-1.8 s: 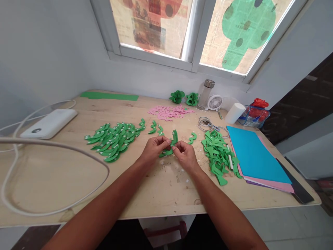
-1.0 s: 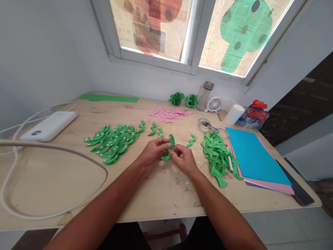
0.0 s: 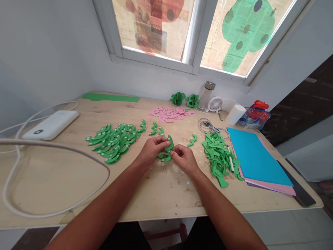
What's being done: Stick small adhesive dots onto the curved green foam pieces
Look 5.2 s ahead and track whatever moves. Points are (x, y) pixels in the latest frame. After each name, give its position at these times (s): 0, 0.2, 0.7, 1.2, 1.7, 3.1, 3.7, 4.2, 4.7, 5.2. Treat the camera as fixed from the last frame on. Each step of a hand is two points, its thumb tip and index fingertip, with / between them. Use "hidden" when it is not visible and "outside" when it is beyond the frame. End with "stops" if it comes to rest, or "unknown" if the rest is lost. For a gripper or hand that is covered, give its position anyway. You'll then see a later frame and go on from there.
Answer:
curved green foam piece: (170, 147) (170, 148) (173, 153) (173, 154) (173, 154) (172, 157) (172, 155) (171, 156) (172, 156) (174, 156)
left hand: (173, 144)/(170, 145) (174, 146)/(170, 146) (175, 150)/(174, 152) (174, 151)/(174, 152) (174, 152)/(173, 154) (173, 152)/(172, 155) (176, 150)/(174, 152) (175, 146)/(174, 149) stops
right hand: (171, 152)/(173, 155) (178, 148)/(176, 148) (178, 148)/(175, 149) (177, 148)/(175, 149) (177, 148)/(175, 150) (178, 149)/(176, 152) (176, 147)/(176, 148) (174, 149)/(175, 150) (174, 149)/(175, 149) (173, 147)/(175, 147)

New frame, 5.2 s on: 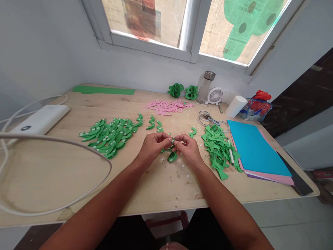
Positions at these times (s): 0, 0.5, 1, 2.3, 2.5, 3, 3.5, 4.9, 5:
right hand: (172, 141)/(174, 141) (173, 142)/(173, 142) (173, 143)/(173, 142) (175, 143)/(173, 143) (175, 143)/(172, 144) (175, 143)/(172, 145) (188, 134)/(186, 135) (172, 143)/(172, 145) (172, 143)/(172, 144)

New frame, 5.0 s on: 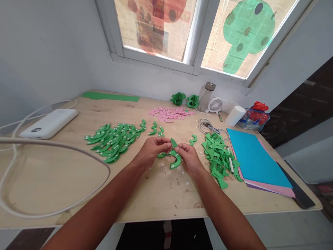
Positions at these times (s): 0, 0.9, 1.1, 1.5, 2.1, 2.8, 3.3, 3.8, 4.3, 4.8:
curved green foam piece: (175, 153) (177, 150) (178, 149) (173, 144) (172, 143) (174, 143) stops

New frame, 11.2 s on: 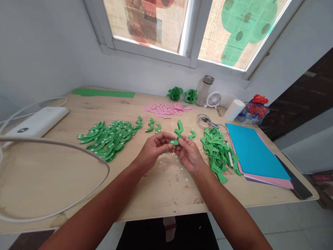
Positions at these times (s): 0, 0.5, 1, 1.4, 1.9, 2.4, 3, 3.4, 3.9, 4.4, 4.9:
left hand: (175, 145)/(175, 140) (174, 145)/(173, 140) (172, 146)/(175, 143) (170, 147)/(175, 144) (169, 147)/(174, 145) (168, 148)/(174, 145) (169, 149)/(175, 146) stops
right hand: (178, 140)/(178, 139) (176, 144)/(175, 144) (174, 144)/(173, 146) (174, 145)/(173, 147) (174, 145)/(173, 148) (173, 147)/(172, 148) (175, 147)/(173, 149) (175, 146)/(173, 148) (173, 146)/(172, 149) (175, 147)/(173, 150) (177, 145)/(176, 148)

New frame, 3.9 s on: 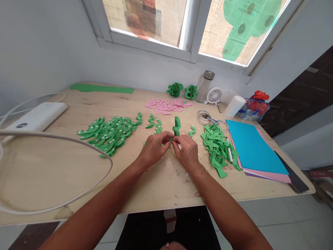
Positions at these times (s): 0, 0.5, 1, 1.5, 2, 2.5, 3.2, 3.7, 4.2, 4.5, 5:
left hand: (170, 143)/(175, 140) (171, 144)/(176, 142) (172, 143)/(175, 140) (172, 142)/(176, 140) (172, 143)/(176, 141) (172, 143)/(176, 140) (172, 142)/(176, 140) (171, 143)/(176, 140) (173, 141)/(174, 137) (175, 142)/(174, 136) (175, 140)/(174, 133)
right hand: (174, 141)/(172, 144) (175, 142)/(174, 145) (178, 141)/(176, 143) (174, 141)/(176, 143) (175, 142)/(175, 143) (173, 141)/(175, 143) (175, 141)/(176, 143) (174, 142)/(174, 143) (178, 140)/(178, 141) (197, 131)/(198, 131) (189, 131)/(188, 132)

